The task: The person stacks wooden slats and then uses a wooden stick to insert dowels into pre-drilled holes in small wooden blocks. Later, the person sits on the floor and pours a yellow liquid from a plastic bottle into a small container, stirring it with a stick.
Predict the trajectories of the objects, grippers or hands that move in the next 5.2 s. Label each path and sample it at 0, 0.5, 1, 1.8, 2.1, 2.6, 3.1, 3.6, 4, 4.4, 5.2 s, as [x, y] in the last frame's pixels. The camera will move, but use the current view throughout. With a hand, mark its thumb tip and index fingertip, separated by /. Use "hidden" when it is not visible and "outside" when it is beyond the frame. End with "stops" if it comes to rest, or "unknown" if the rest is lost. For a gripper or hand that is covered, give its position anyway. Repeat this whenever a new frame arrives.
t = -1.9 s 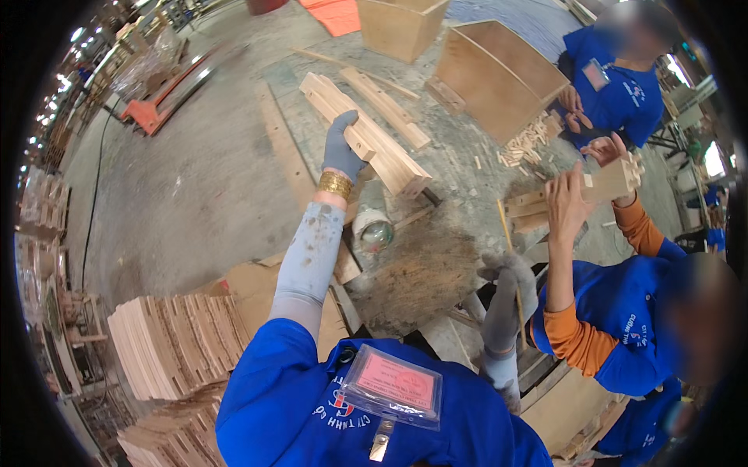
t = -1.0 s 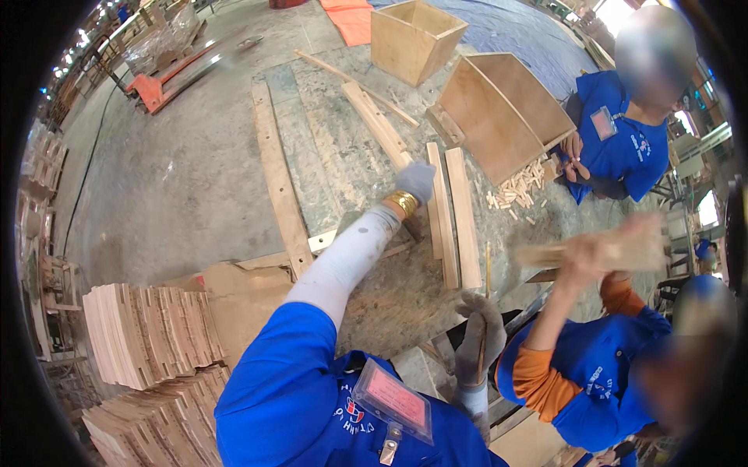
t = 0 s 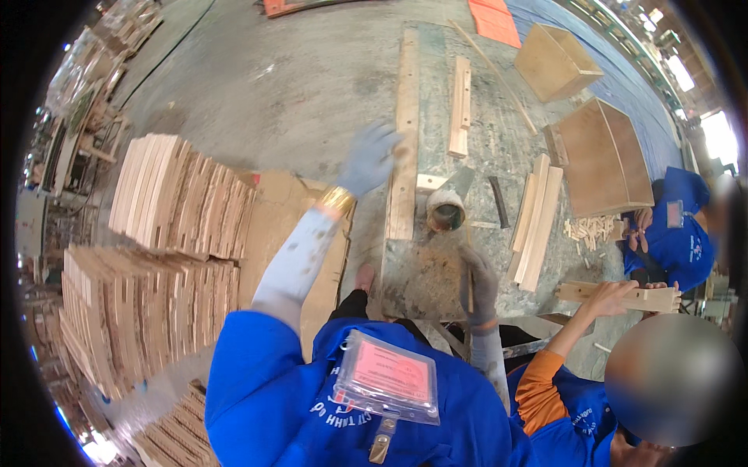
thin wooden glue stick: [469, 266] hidden hidden hidden hidden hidden [442, 251] stops
curved wooden slat: hidden hidden [79, 349] [79, 358] [78, 346] [78, 358] [142, 301] [471, 89] [487, 111] [470, 108] hidden
curved wooden slat: hidden hidden [88, 365] [88, 365] [88, 365] [86, 373] [90, 368] [160, 166] [434, 81] [418, 124] [418, 124]
left hand: [393, 157]/[403, 135] [323, 369]/[316, 356] [314, 379]/[302, 373] [234, 405]/[226, 400] [209, 428]/[201, 426] [92, 362]/[88, 367] [91, 368]/[86, 368] [164, 220]/[164, 193] [432, 103]/[408, 83] [340, 191]/[336, 175] [232, 407]/[231, 401]
right hand: [466, 263]/[464, 247] [451, 255]/[443, 233] [388, 254]/[388, 230] [97, 372]/[76, 340] [95, 354]/[76, 324] [90, 365]/[80, 335] [183, 352]/[185, 303] [496, 140]/[487, 126] [492, 125]/[498, 119] [450, 75]/[450, 67] [86, 263]/[87, 252]

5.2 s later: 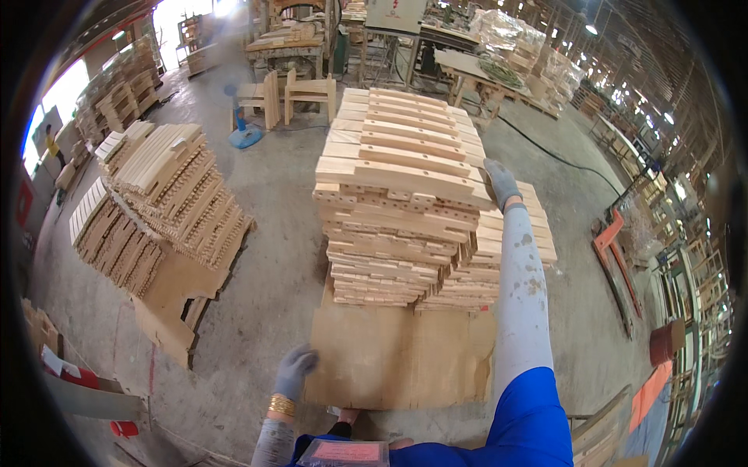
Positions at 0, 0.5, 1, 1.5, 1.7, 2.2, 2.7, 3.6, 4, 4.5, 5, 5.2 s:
bundle of curved wooden slats: [407, 169] [390, 180] [387, 206] [394, 264] [482, 320] [593, 439] [580, 448] [585, 454] stops
bunch of drilled wooden slats: [409, 117] [409, 117] [409, 117] [409, 117] [409, 117] [409, 117] [409, 117] [409, 117] [409, 117] [404, 120] [400, 134] [396, 139]
left hand: [309, 354]/[312, 348] [407, 212]/[398, 191] [367, 202]/[381, 198] [376, 298]/[371, 283] [445, 351]/[444, 329] [615, 435]/[609, 436] [590, 446]/[595, 449] [301, 331]/[311, 323] [303, 314]/[311, 301] [383, 238]/[378, 221] [410, 197]/[373, 182] [399, 195]/[361, 180]
right hand: [483, 162]/[483, 159] [463, 158]/[470, 153] [437, 211]/[458, 210] [431, 331]/[429, 293] [492, 399]/[496, 359] outside/[597, 462] outside [572, 288]/[568, 274] [466, 149]/[479, 142] [444, 106]/[451, 104] [447, 154]/[459, 150] [419, 140]/[444, 122]

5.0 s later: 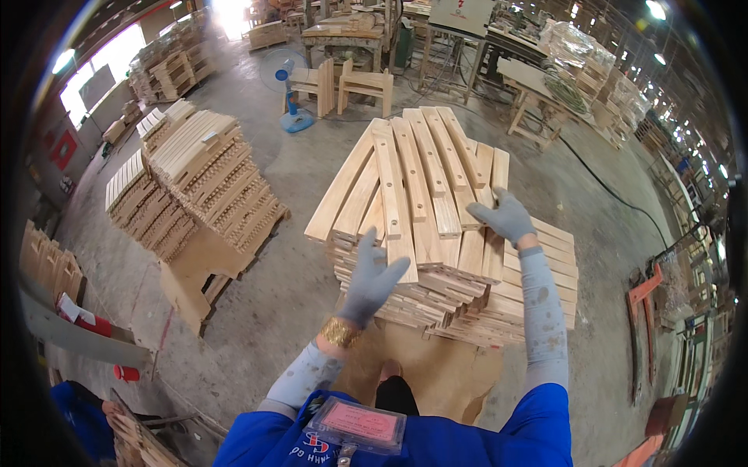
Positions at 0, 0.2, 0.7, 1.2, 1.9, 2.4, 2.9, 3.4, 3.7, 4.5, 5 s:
bunch of drilled wooden slats: [423, 173] [415, 181] [443, 171] [434, 182] [425, 243] [372, 310] [487, 451] hidden hidden hidden outside
left hand: [405, 263]/[374, 232] [398, 254]/[365, 225] [431, 213]/[403, 187] [420, 206]/[414, 195] [387, 258]/[401, 255] [318, 341]/[337, 337] [391, 451]/[406, 450] outside unknown
right hand: [472, 207]/[494, 198] [443, 184]/[481, 162] [478, 169]/[499, 160] [458, 197]/[481, 186] [466, 282]/[459, 273] [389, 403]/[405, 367] outside unknown

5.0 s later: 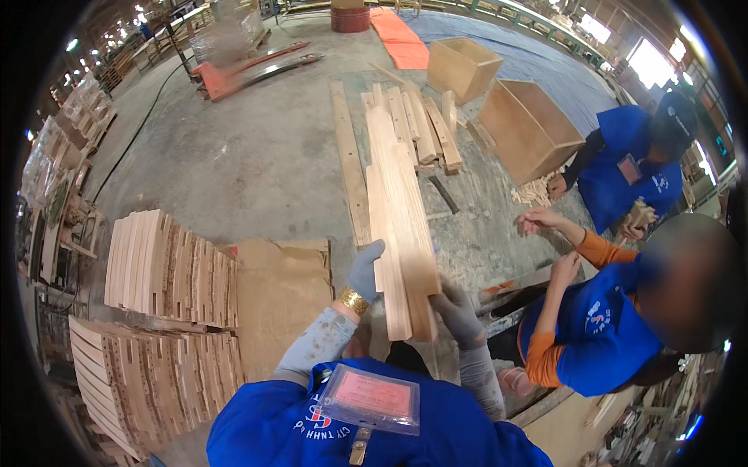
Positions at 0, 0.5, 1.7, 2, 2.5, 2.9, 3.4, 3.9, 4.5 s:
thin wooden glue stick: [408, 243] [408, 243] [408, 243] [407, 239] [419, 221] [412, 235] [436, 217] [496, 122] [434, 119]
bunch of drilled wooden slats: [400, 222] [453, 237] [366, 237] [356, 246] [372, 232] [365, 235] [375, 227] [410, 207] [408, 207]
left hand: [379, 243]/[402, 232] [441, 298]/[440, 267] [378, 255]/[337, 185] [374, 263]/[326, 208] [406, 254]/[357, 197] [389, 253]/[345, 202] [402, 249]/[371, 200] [431, 232]/[401, 172] [430, 233]/[400, 173]
right hand: [431, 293]/[423, 279] [471, 244]/[502, 196] [431, 252]/[419, 240] [409, 257]/[402, 249] [414, 221]/[411, 223] [419, 236]/[412, 236] [450, 219]/[445, 221] [473, 122]/[474, 133] [418, 138]/[442, 145]

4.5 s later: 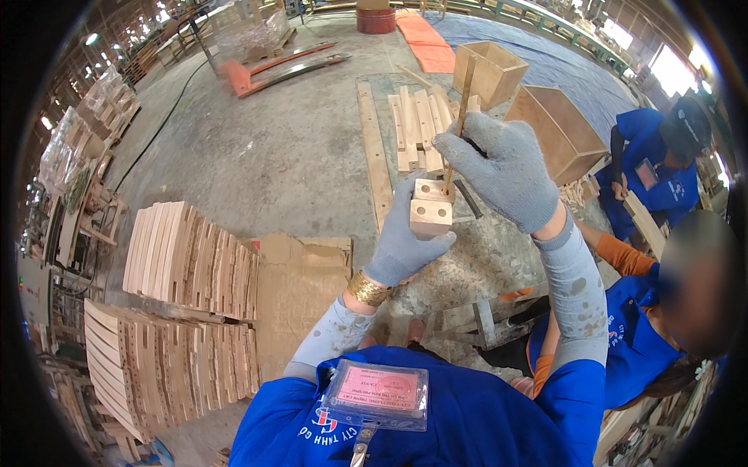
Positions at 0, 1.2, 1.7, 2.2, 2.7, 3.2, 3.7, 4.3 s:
thin wooden glue stick: [459, 126] [441, 118] [504, 118] [449, 200] [437, 205] [505, 158] [465, 125] [459, 114]
bunch of drilled wooden slats: [431, 209] [435, 206] [438, 208] [403, 222] [400, 222] [408, 213] [429, 207] [433, 208]
left hand: [452, 236]/[425, 176] [456, 235]/[421, 173] [457, 236]/[429, 176] [426, 242]/[398, 196] [422, 241]/[395, 196] [436, 235]/[409, 184] [449, 233]/[422, 177] [451, 231]/[422, 176]
right hand: [444, 143]/[467, 151] [428, 136]/[447, 143] [487, 118]/[486, 129] [438, 202]/[443, 209] [429, 207]/[431, 212] [511, 154]/[498, 156] [442, 137]/[449, 143] [442, 127]/[459, 138]

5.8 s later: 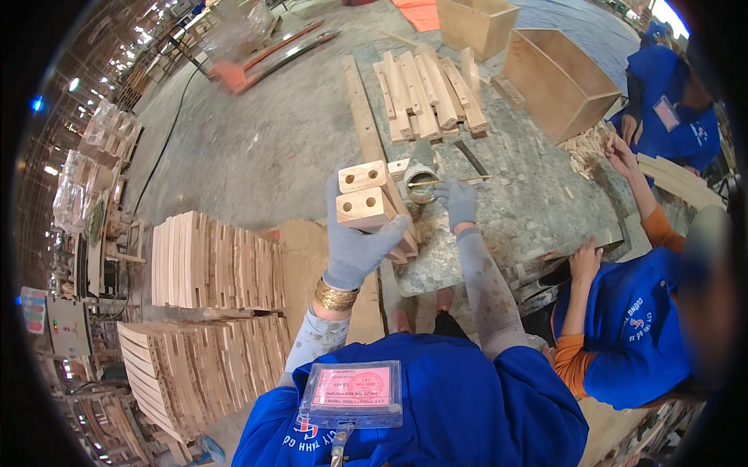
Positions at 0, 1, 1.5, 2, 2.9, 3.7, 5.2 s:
thin wooden glue stick: [450, 180] [417, 115] [465, 81] [383, 115] [397, 123] [436, 173] [361, 143]
bunch of drilled wooden slats: [374, 205] [399, 185] [401, 184] [404, 184] [409, 183] [367, 208] [405, 182]
left hand: [404, 221]/[362, 175] [425, 211]/[385, 151] [425, 211]/[385, 149] [422, 213]/[391, 150] [431, 211]/[392, 150] [401, 222]/[359, 176] [426, 209]/[388, 152]
right hand: [450, 174]/[442, 178] [380, 149]/[406, 147] [415, 97]/[432, 106] [352, 152]/[374, 144] [380, 151]/[395, 143] [425, 176]/[434, 183] [342, 177]/[362, 169]

